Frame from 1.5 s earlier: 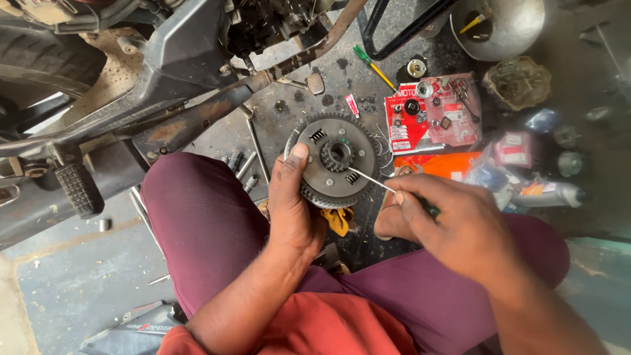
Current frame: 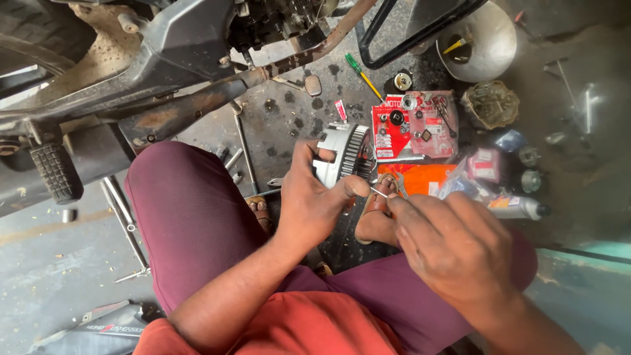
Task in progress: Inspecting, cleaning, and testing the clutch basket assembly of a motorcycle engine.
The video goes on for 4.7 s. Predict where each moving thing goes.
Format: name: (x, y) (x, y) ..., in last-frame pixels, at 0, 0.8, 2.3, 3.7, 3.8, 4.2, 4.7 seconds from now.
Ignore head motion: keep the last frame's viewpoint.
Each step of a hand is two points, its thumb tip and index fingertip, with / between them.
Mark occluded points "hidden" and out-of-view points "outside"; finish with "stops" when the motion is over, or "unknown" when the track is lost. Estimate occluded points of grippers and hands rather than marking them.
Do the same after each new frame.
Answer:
metal clutch basket with gear: (343, 156) (356, 176) (381, 210) (363, 194) (358, 195) (359, 194) (340, 192)
thin screwdriver with dark green handle: (388, 197) (397, 204) (420, 222) (410, 237) (422, 252) (408, 229) (431, 235)
left hand: (366, 177)/(327, 156) (359, 194)/(337, 166) (379, 215)/(363, 194) (354, 227)/(347, 184) (349, 228)/(343, 183) (347, 227)/(341, 181) (315, 213)/(317, 177)
right hand: (403, 222)/(396, 198) (416, 229)/(410, 203) (458, 253)/(436, 219) (441, 287)/(430, 244) (450, 298)/(439, 256) (431, 260)/(426, 230) (454, 251)/(452, 234)

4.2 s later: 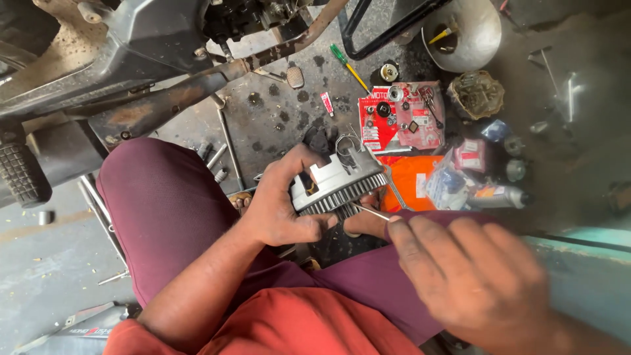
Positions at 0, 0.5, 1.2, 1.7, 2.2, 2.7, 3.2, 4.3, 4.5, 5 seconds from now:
metal clutch basket with gear: (339, 184) (320, 183) (314, 187) (263, 143) (322, 171) (347, 169) (409, 195) (343, 171) (354, 161) (331, 151)
thin screwdriver with dark green handle: (386, 218) (409, 224) (413, 220) (337, 179) hidden hidden hidden hidden hidden hidden
yellow cloth: (295, 154) (295, 154) (295, 154) (295, 154) (382, 180) (456, 201) (514, 207) (344, 141) (443, 147) (439, 155)
left hand: (328, 218)/(321, 172) (295, 205)/(297, 169) (276, 182)/(293, 165) (223, 140)/(256, 117) (289, 161)/(315, 134) (292, 170)/(307, 139) (375, 240)/(350, 162) (310, 124)/(331, 123) (314, 116)/(340, 132) (286, 98)/(335, 116)
right hand: (409, 249)/(404, 219) (432, 238)/(429, 222) (420, 227)/(416, 214) (349, 191)/(345, 186) (351, 214)/(339, 178) (465, 195)/(461, 186) (430, 245)/(442, 227) (374, 168)/(360, 153) (448, 152)/(445, 119) (431, 172)/(426, 162)

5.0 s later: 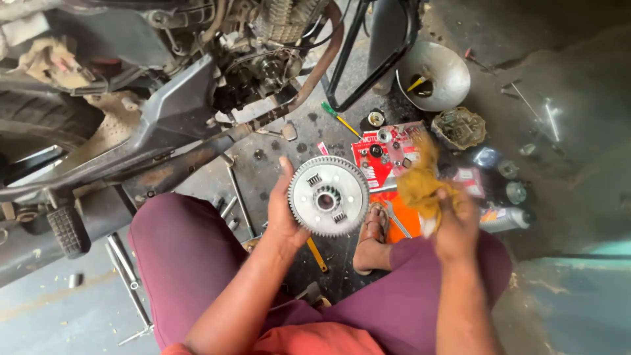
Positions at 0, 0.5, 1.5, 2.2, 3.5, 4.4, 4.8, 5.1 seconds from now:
metal clutch basket with gear: (328, 196) (354, 206) (321, 194) (308, 194) (332, 209) (342, 191) (326, 196) (334, 203)
yellow cloth: (422, 184) (375, 215) (468, 215) (395, 186) (343, 224) (375, 206) (352, 183) (370, 208)
left hand: (284, 160)/(327, 167) (367, 225)/(351, 164) (261, 171)/(321, 145) (257, 175)/(299, 150) (312, 192)/(332, 169) (311, 189)/(338, 154) (295, 181)/(324, 160) (293, 181)/(332, 159)
right hand: (422, 200)/(417, 192) (358, 227)/(358, 204) (392, 223)/(364, 205) (444, 198)/(409, 165) (345, 239)/(333, 217) (331, 254)/(341, 211) (320, 236)/(334, 187) (351, 236)/(353, 223)

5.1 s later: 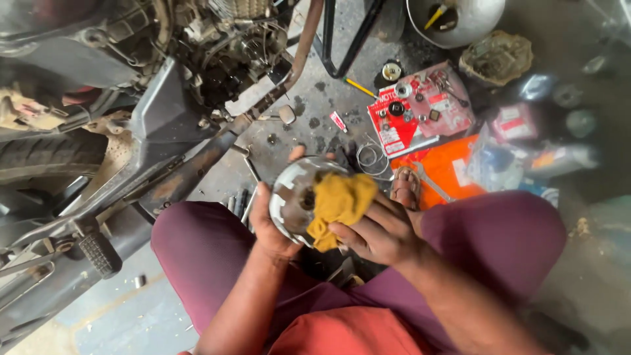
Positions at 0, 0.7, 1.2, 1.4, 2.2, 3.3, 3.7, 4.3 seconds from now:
metal clutch basket with gear: (308, 199) (323, 228) (335, 203) (353, 175) (312, 230) (292, 229) (278, 193) (333, 208)
yellow cloth: (340, 204) (319, 190) (387, 202) (395, 198) (332, 208) (326, 306) (325, 281) (323, 244)
left hand: (254, 182)/(303, 148) (294, 202)/(327, 198) (278, 190)/(319, 146) (295, 180)/(295, 148) (274, 233)/(318, 182) (267, 243)/(281, 199) (254, 199)/(260, 177) (287, 225)/(283, 198)
right hand: (328, 234)/(330, 219) (362, 184)/(348, 171) (392, 214)/(383, 184) (390, 209)/(394, 180) (357, 210)/(353, 170) (392, 334)/(387, 332) unknown

